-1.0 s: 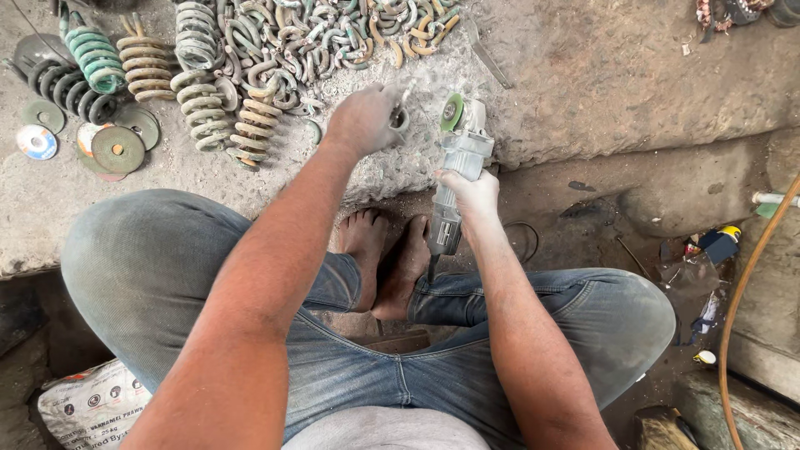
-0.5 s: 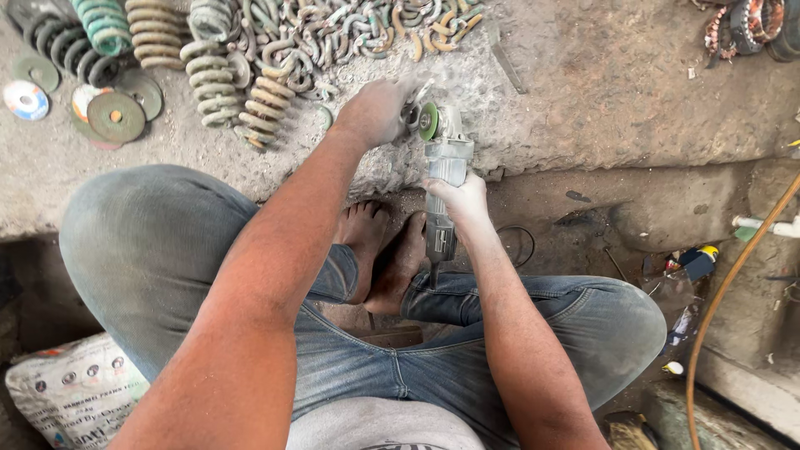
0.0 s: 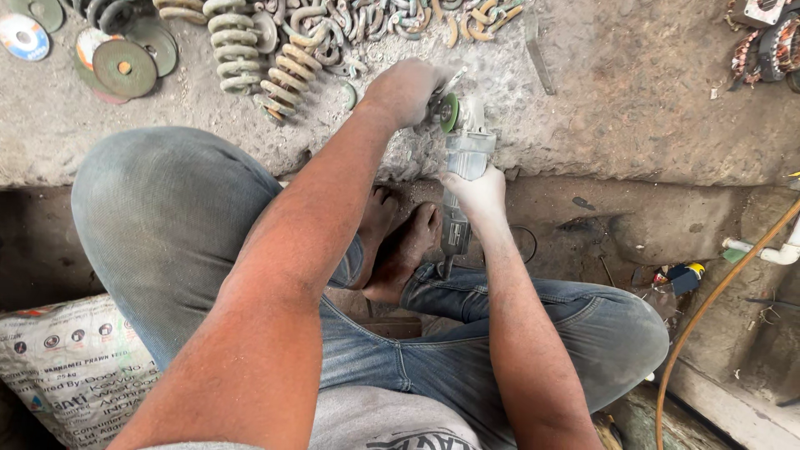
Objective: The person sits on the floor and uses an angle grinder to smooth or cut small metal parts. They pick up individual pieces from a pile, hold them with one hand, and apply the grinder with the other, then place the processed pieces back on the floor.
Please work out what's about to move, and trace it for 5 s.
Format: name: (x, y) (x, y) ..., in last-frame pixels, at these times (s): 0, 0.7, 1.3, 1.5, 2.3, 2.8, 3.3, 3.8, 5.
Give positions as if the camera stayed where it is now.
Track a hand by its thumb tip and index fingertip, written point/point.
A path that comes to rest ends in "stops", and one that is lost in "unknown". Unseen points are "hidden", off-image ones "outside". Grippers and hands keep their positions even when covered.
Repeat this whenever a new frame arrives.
angle grinder with green disc: (465, 169) (462, 170) (504, 157) (501, 155) (495, 151) (489, 156) (487, 158) (473, 162) (468, 162)
left hand: (427, 99)/(439, 97) (421, 111)/(431, 101) (429, 64)/(425, 72) (428, 18)/(425, 22) (443, 66)/(438, 55) (441, 72)/(433, 72) (461, 52)/(449, 51) (453, 53)/(433, 55) (462, 52)/(443, 52)
right hand: (445, 175)/(453, 167) (442, 178)/(456, 169) (481, 156)/(488, 148) (481, 156)/(487, 148) (474, 155)/(481, 148) (468, 159)/(477, 149) (464, 163)/(473, 155) (451, 172)/(464, 158) (446, 173)/(458, 162)

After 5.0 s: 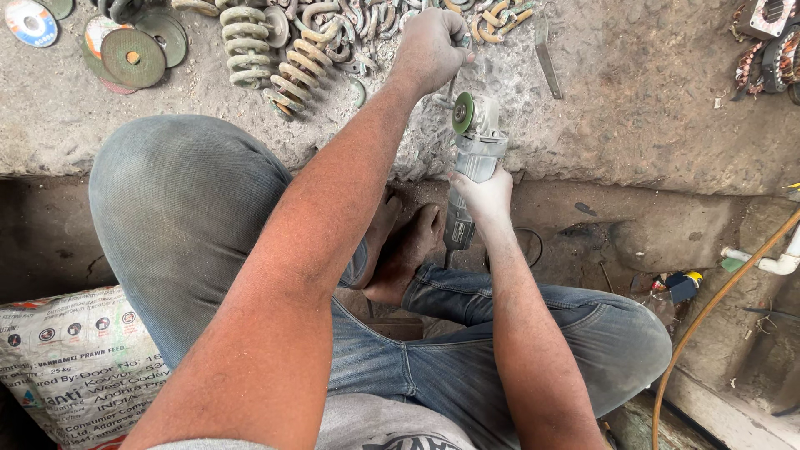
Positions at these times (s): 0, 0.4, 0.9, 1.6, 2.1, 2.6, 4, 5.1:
left hand: (471, 55)/(452, 55) (466, 47)/(456, 49) (471, 51)/(448, 47) (480, 53)/(459, 53) (480, 53)/(457, 53) (471, 43)/(447, 32) (468, 49)/(451, 48) (467, 39)/(448, 41)

